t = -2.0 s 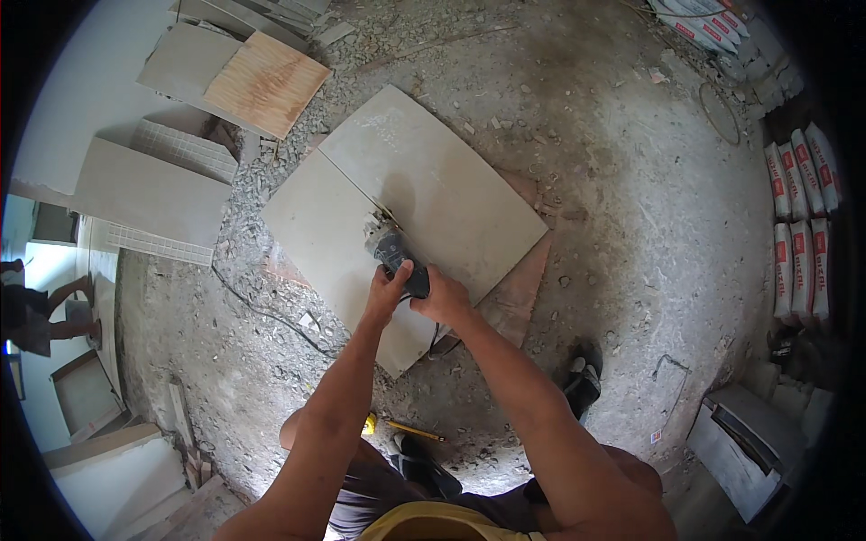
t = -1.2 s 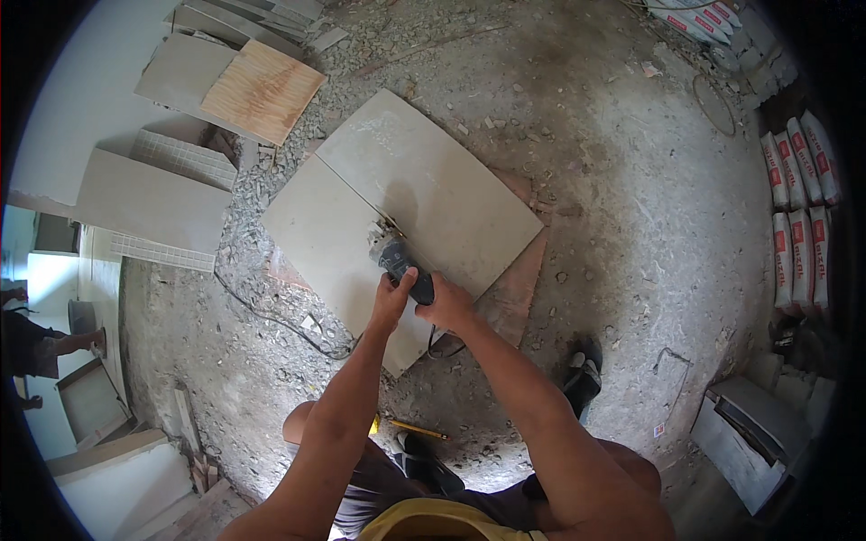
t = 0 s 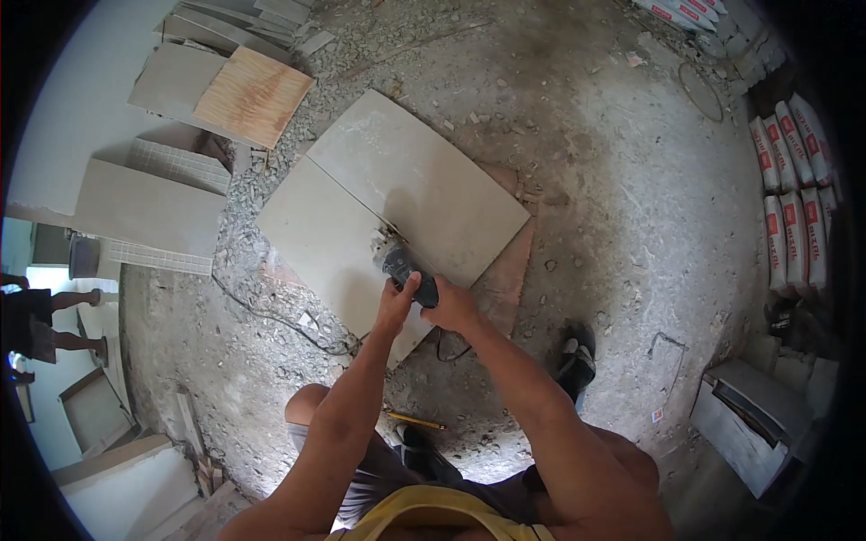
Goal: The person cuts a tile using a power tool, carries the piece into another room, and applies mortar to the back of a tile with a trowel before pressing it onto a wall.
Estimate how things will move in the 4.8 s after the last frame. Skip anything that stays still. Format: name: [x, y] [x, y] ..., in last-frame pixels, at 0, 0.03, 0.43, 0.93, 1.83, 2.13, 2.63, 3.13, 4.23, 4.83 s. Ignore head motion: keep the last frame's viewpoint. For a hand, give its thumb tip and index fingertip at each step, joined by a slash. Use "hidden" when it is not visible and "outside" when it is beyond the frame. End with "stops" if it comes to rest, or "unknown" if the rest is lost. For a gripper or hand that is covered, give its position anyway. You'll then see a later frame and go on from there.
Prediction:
angle grinder: [402, 266] [403, 267] [409, 273] [411, 276] [416, 281] [421, 284] [424, 287] [425, 287] [434, 296] [443, 307]
left hand: [416, 273]/[411, 278] [417, 274]/[412, 278] [424, 282]/[417, 284] [428, 287]/[421, 287] [433, 291]/[425, 292] [439, 296]/[432, 297] [441, 297]/[433, 298] [442, 298]/[433, 301] [452, 306]/[445, 306] [459, 316]/[453, 315]
right hand: [427, 310]/[437, 284] [428, 311]/[438, 286] [434, 318]/[445, 293] [437, 324]/[449, 298] [441, 329]/[454, 301] [445, 335]/[459, 303] [446, 337]/[461, 308] [448, 336]/[463, 308] [457, 343]/[468, 315] [465, 352]/[476, 321]

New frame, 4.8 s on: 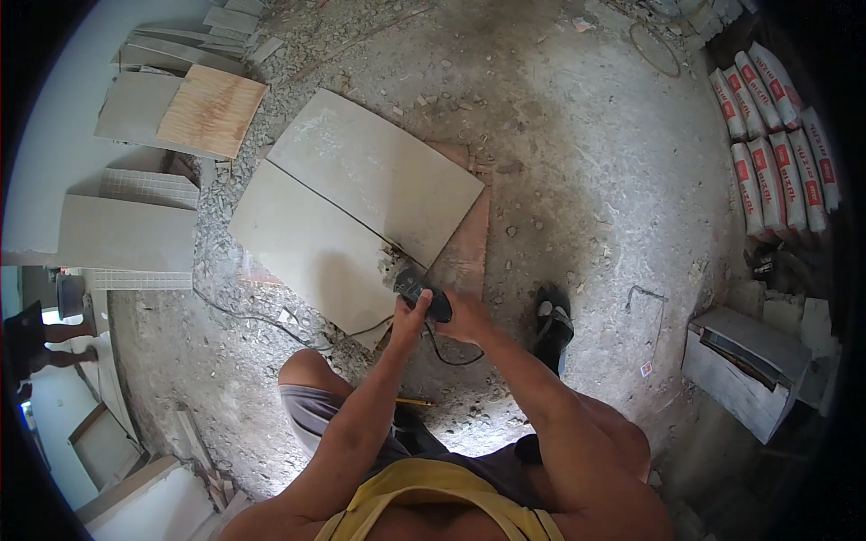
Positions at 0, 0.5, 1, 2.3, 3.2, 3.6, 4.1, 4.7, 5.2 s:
angle grinder: [411, 284] [415, 289] [418, 295] [301, 268] [188, 308] [204, 222] [169, 238] [189, 215] [195, 199]
left hand: [427, 290]/[422, 290] [429, 293]/[425, 293] [436, 298]/[430, 295] [412, 315]/[394, 265] [352, 304]/[333, 245] [345, 172]/[337, 191] [273, 198]/[300, 193] [279, 194]/[309, 193] [286, 177]/[317, 175]
right hand: [439, 325]/[445, 294] [442, 329]/[448, 294] [447, 333]/[454, 301] [396, 267]/[410, 247] [338, 235]/[356, 231] [355, 225]/[363, 184] [297, 168]/[317, 173] [283, 158]/[284, 184] [294, 160]/[295, 175]

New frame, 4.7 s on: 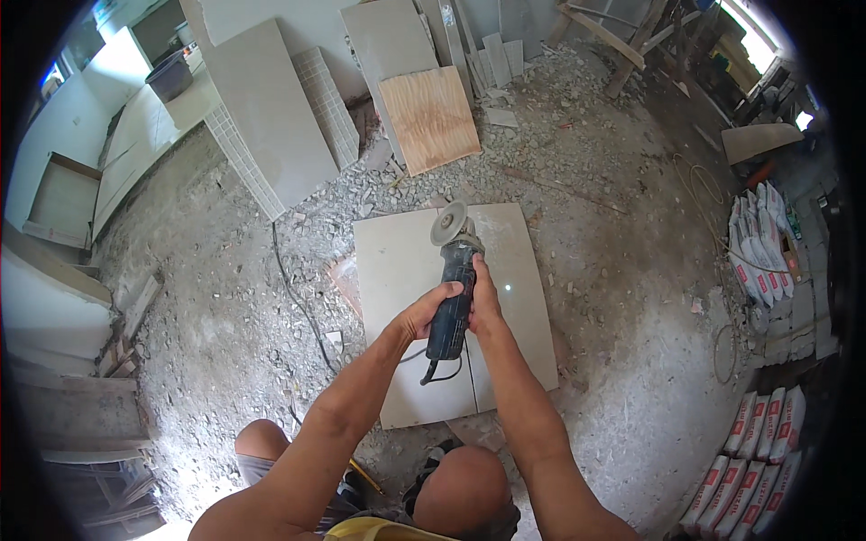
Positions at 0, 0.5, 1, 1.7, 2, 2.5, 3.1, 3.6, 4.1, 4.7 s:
angle grinder: [455, 281] [474, 280] [507, 267] [484, 209] [486, 194] [474, 189] [459, 195] stops
wider beige tile piece: [402, 298] [402, 298] [402, 298] [410, 321] [416, 321] [417, 321] [420, 320] [417, 327] [405, 350] [286, 471]
narrower beige tile piece: [514, 300] [514, 300] [514, 300] [514, 300] [514, 300] [514, 300] [514, 300] [514, 300] [492, 290] [537, 291]
left hand: [460, 284]/[472, 299] [478, 279]/[489, 294] [453, 313]/[449, 308] [392, 409]/[374, 405] [398, 411]/[381, 406] [399, 413]/[382, 409] [400, 413]/[384, 408] [403, 423]/[408, 421] [376, 434]/[385, 430] [204, 534]/[234, 540]
right hand: [479, 254]/[456, 266] [490, 269]/[472, 273] [488, 307]/[497, 299] [469, 234]/[480, 233] [463, 206]/[478, 212] [444, 191]/[460, 209] [457, 206]/[457, 225] [541, 410]/[535, 419] [530, 377]/[522, 374] [578, 393]/[575, 389]

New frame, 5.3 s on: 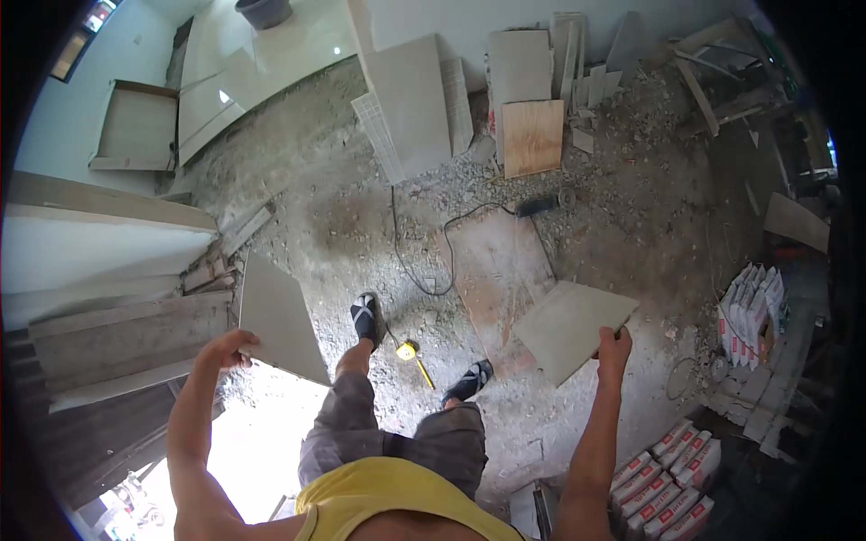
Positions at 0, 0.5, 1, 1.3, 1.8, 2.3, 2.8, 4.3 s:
wider beige tile piece: [277, 319] [272, 246] [259, 220] [257, 218] [275, 207] [299, 200] [312, 204] [289, 222]
narrower beige tile piece: [572, 326] [494, 197] [444, 125] [451, 121] [492, 134] [543, 123] [518, 96] [496, 105]
left hand: [255, 337]/[258, 340] [240, 286]/[241, 284] [251, 243]/[249, 234] [258, 242]/[255, 231] [262, 235]/[261, 223] [276, 230]/[282, 219] [287, 240]/[295, 228] [237, 240]/[235, 236]
right hand: [605, 324]/[604, 323] [542, 181]/[544, 184] [452, 65]/[459, 74] [465, 56]/[474, 65] [539, 106]/[542, 113] [587, 93]/[587, 105] [536, 67]/[535, 77] [425, 392]/[424, 395]

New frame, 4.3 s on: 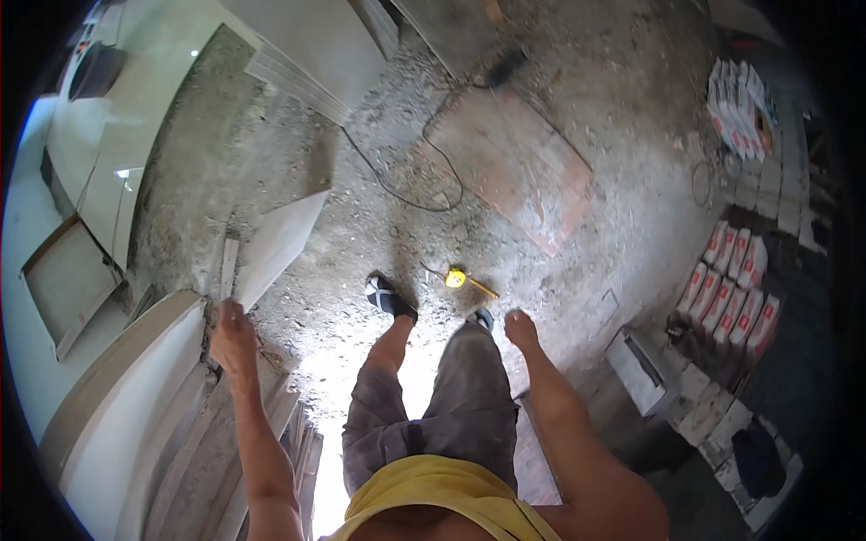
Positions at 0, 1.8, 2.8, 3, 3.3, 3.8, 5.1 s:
wider beige tile piece: [275, 248] [300, 260] [118, 354] [64, 332] [31, 272] hidden hidden
yellow tape measure: [456, 277] [551, 423] hidden hidden hidden [86, 86] hidden
left hand: [236, 312]/[231, 308] [284, 294]/[291, 282] [128, 413]/[132, 394] [81, 413]/[84, 390] [33, 339]/[42, 322] unknown
right hand: [507, 316]/[507, 318] [562, 391]/[555, 403] [310, 255]/[328, 276] [263, 199]/[280, 219] [221, 147]/[232, 163] [134, 87]/[139, 97] unknown

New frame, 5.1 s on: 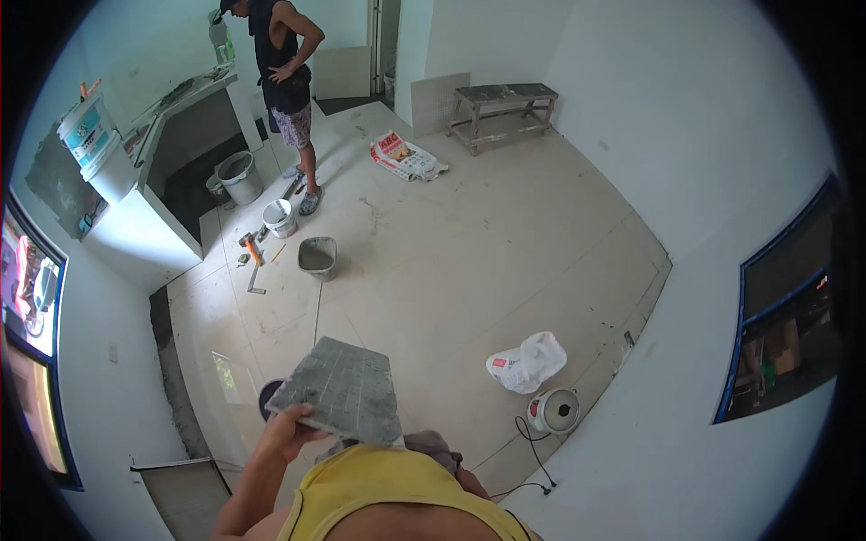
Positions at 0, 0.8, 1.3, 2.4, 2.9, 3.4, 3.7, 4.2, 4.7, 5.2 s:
wider beige tile piece: [341, 390] [371, 212] [374, 145] [347, 77] [330, 59] [330, 45] [336, 44] [353, 31] [374, 23] [392, 21]
yellow pencil: hidden [482, 308] [477, 224] hidden hidden hidden hidden hidden hidden hidden
left hand: [306, 405]/[313, 400] [343, 218]/[348, 223] [355, 143]/[357, 151] [336, 76]/[337, 81] [319, 58]/[319, 62] [319, 42]/[320, 48] [326, 41]/[326, 46] [345, 28]/[347, 33] [368, 21]/[370, 25] [387, 18]/[389, 22]
right hand: [448, 471]/[449, 468] [473, 304]/[475, 318] [476, 218]/[474, 226] [415, 144]/[417, 149] [391, 112]/[391, 113] [401, 53]/[403, 55] [401, 2]/[402, 1] outside outside [413, 2]/outside

